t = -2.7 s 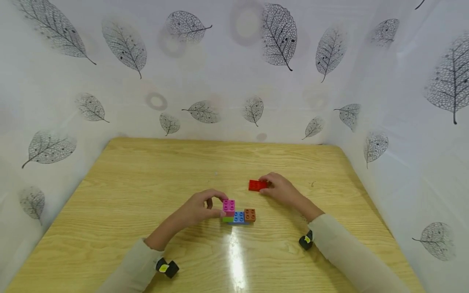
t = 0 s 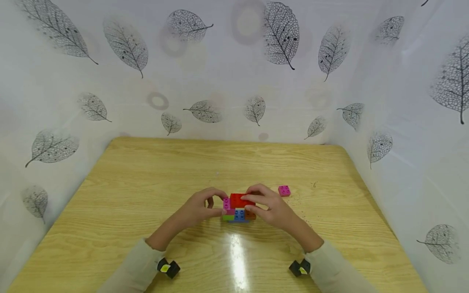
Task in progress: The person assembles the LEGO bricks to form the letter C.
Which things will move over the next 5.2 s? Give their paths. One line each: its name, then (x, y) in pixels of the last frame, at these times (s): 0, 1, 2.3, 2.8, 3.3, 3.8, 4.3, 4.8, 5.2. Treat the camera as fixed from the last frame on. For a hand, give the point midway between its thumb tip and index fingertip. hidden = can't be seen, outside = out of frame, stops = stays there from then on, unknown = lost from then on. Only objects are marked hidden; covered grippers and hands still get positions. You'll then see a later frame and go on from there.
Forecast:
right hand: (244, 205) (242, 207) (243, 208) (243, 208) (244, 203) (265, 193) (284, 192) stops

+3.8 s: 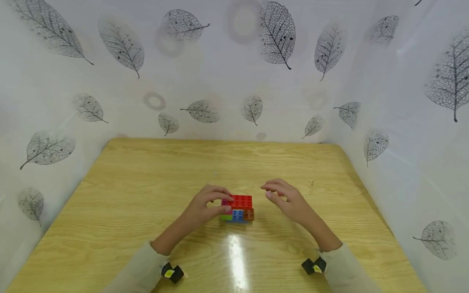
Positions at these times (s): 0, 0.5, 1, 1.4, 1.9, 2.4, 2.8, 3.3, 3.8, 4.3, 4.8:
small flat pink LEGO brick: (282, 190) (282, 190) (282, 190) (282, 190) (275, 190) (265, 195) (257, 201) (254, 206) stops
right hand: (263, 192) (282, 191) (283, 191) (281, 192) (275, 192) (266, 200) (257, 206) (254, 212) stops

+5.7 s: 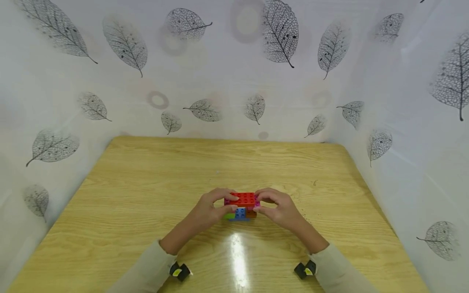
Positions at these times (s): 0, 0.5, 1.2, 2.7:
red rectangular LEGO brick: (243, 199) (243, 199) (242, 199) (240, 175)
small flat pink LEGO brick: (256, 203) (257, 203) (256, 204) (250, 182)
blue, green, pink and orange LEGO assembly: (238, 212) (238, 212) (238, 212) (236, 198)
left hand: (237, 207) (238, 206) (227, 203) (228, 181)
right hand: (255, 208) (256, 208) (257, 209) (251, 181)

